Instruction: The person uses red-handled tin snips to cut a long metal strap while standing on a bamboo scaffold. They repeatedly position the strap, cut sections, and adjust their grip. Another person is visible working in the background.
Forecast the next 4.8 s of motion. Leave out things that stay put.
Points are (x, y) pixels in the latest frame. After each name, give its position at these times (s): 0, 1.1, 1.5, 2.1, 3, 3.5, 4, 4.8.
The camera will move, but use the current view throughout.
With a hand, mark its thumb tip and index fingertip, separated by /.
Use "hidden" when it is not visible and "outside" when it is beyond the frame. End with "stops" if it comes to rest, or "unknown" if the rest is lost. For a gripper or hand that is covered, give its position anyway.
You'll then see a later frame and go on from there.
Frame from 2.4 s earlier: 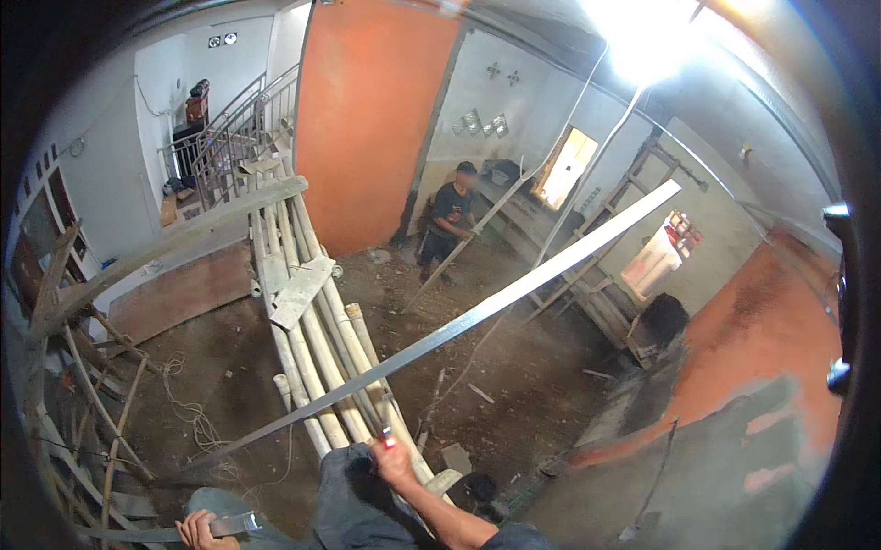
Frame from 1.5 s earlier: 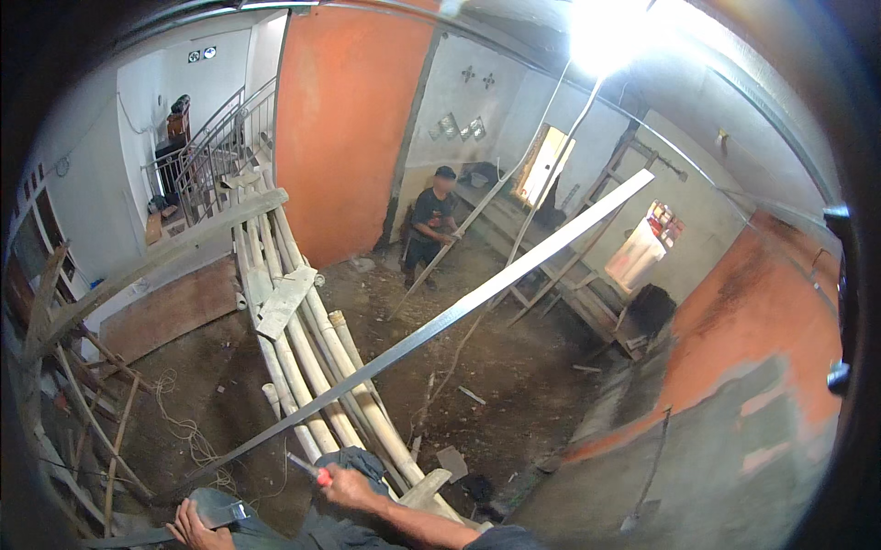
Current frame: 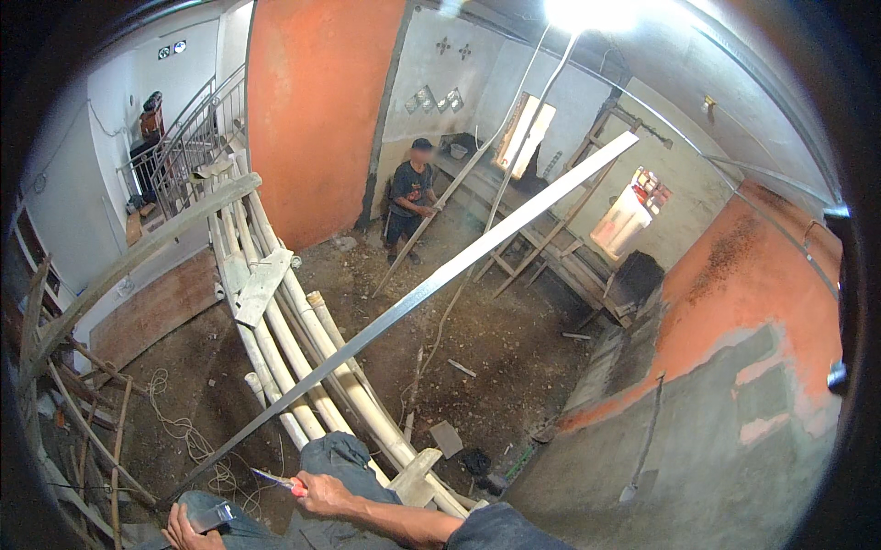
red-handled tin snips: (288, 483) (297, 471) (302, 468) (307, 461) (415, 296) (315, 476) stops
shorter metal channel strip: (151, 540) (150, 540) (140, 545) stops
left hand: (206, 537)/(181, 509) (205, 531)/(183, 507) (208, 535)/(186, 511) (208, 535)/(186, 512) (215, 521)/(191, 511) (219, 520)/(193, 511) (219, 521)/(192, 509) (229, 526)/(215, 517)
right hand: (300, 497)/(301, 483) (303, 489)/(309, 479) (305, 487)/(310, 479) (305, 478)/(313, 475) (378, 324)/(384, 332) (306, 495)/(322, 497) stops

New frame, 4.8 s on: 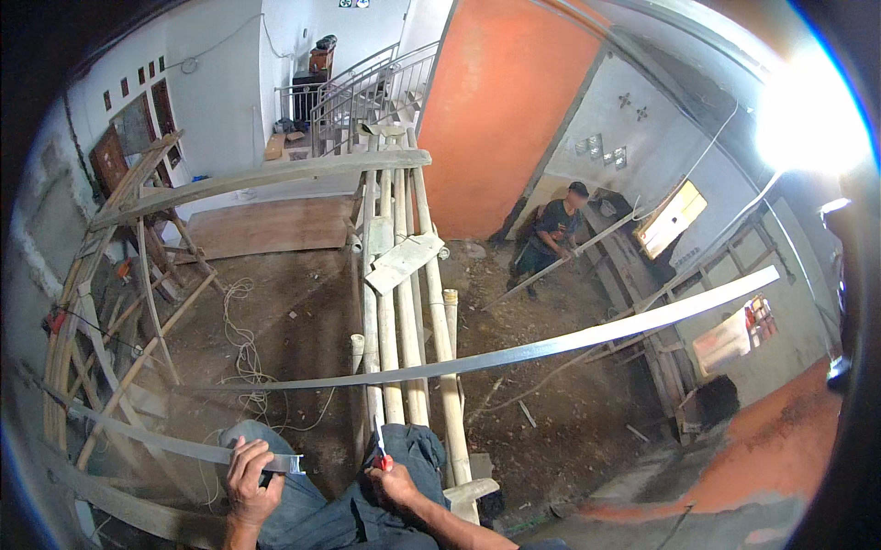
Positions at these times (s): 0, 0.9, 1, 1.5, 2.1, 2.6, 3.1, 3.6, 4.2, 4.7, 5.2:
red-handled tin snips: (381, 454) (604, 305) (628, 296) (678, 453) (674, 404) (623, 450) (395, 454) (397, 452) (475, 408) (379, 451) (327, 439)
left hand: (275, 470)/(269, 458) (281, 473)/(286, 465) (281, 473)/(286, 465) (274, 475)/(278, 458) (275, 476)/(278, 457) (282, 480)/(283, 459) (303, 489)/(282, 460) (302, 486)/(281, 459) (298, 481)/(281, 455) (287, 481)/(280, 462) (295, 488)/(283, 459)
right hand: (366, 468)/(374, 475) (608, 290)/(591, 311) (639, 277)/(623, 295) (702, 441)/(683, 443) (694, 402)/(679, 392) (616, 444)/(606, 420) (383, 456)/(391, 449) (383, 459)/(393, 470) (457, 405)/(455, 416) (356, 465)/(363, 471) (304, 456)/(302, 465)

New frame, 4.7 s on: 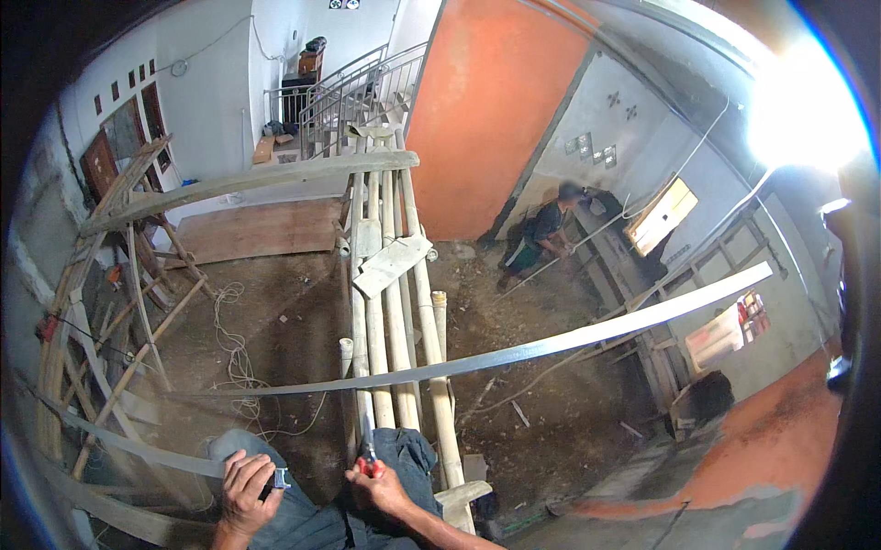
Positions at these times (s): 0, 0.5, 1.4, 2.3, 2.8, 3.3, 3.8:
red-handled tin snips: (369, 456) (317, 445) (304, 448) (309, 448) (348, 461) stops
left hand: (277, 488)/(270, 469) (286, 495)/(273, 466) (297, 495)/(273, 465) (296, 496)/(275, 466) (289, 493)/(279, 464) (284, 486)/(281, 462) (293, 492)/(281, 463)
right hand: (346, 471)/(354, 476) (294, 462)/(292, 472) (281, 467)/(283, 468) (281, 473)/(290, 470) (335, 463)/(335, 467) (345, 457)/(344, 460) (346, 458)/(343, 460)

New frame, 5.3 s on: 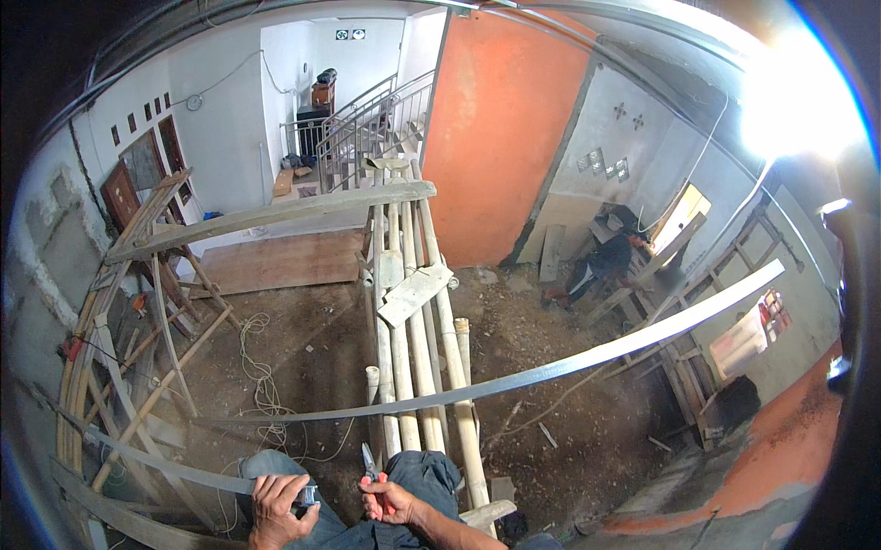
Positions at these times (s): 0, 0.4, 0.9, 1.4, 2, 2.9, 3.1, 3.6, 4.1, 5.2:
red-handled tin snips: (373, 476) (371, 477) (353, 468) (349, 463) (351, 461) (336, 459) (340, 455) (399, 467) (389, 477) (387, 477)
shorter metal channel strip: (162, 465) (165, 466) (158, 467) (158, 466) (160, 467) (167, 470) (171, 469) (177, 469) (189, 476) (175, 469)
right hand: (362, 483)/(368, 489) (356, 487)/(362, 491) (334, 490)/(339, 493) (322, 487)/(331, 486) (324, 486)/(332, 483) (314, 486)/(317, 484) (323, 476)/(330, 477) (402, 488)/(409, 473) (400, 496)/(406, 476) (396, 497)/(403, 476)

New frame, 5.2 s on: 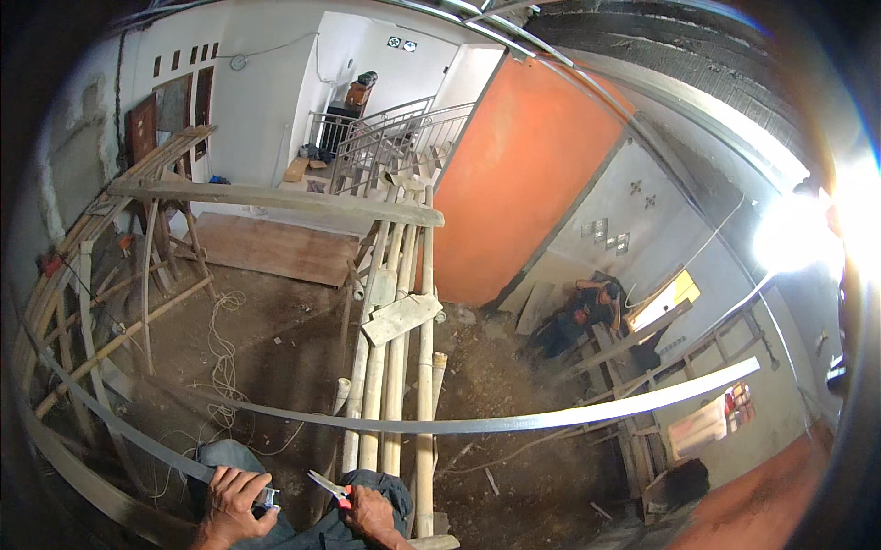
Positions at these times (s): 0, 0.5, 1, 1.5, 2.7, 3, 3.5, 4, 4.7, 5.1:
red-handled tin snips: (339, 491) (338, 492) (338, 490) (336, 491) (329, 487) (328, 488) (329, 487) (327, 486) (322, 481) (338, 478)
shorter metal channel strip: (131, 433) (135, 435) (127, 430) (124, 428) (151, 448) (154, 451) (155, 452) (196, 468) (175, 466) (161, 465)
left hand: (274, 512)/(265, 482) (275, 512)/(264, 481) (277, 513)/(265, 479) (277, 513)/(265, 479) (268, 510)/(257, 476) (261, 504)/(254, 476) (264, 501)/(260, 483) (261, 500)/(258, 480) (260, 500)/(254, 475) (248, 505)/(231, 466)
right hand: (344, 512)/(356, 494) (346, 511)/(354, 493) (343, 512)/(355, 493) (343, 511)/(354, 493) (341, 505)/(348, 490) (341, 506)/(348, 490) (341, 505)/(348, 490) (338, 503)/(347, 488) (334, 498)/(342, 483) (348, 495)/(356, 486)

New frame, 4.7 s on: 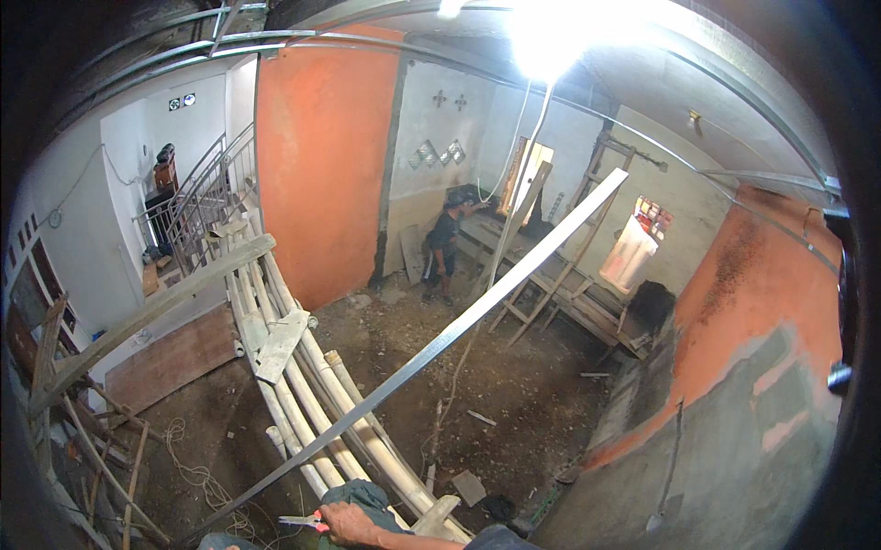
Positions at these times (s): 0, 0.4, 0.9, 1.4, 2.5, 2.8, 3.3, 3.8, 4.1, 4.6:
red-handled tin snips: (310, 521) (318, 511) (304, 498) (270, 511) (257, 468) (293, 444) (328, 432) (376, 409) (351, 375) (351, 380)
shorter metal channel strip: outside outside outside outside (151, 542) (166, 545) outside outside outside outside
left hand: outside/(236, 548) outside outside outside (160, 535)/(158, 527) outside/(133, 543) unknown
right hand: (330, 528)/(325, 512) (335, 518)/(337, 507) (299, 523)/(302, 518) (268, 540)/(265, 529) (234, 483)/(240, 479) (272, 455)/(278, 457) (307, 418)/(320, 424) (344, 411)/(356, 415) (324, 400)/(334, 396) (330, 411)/(342, 402)

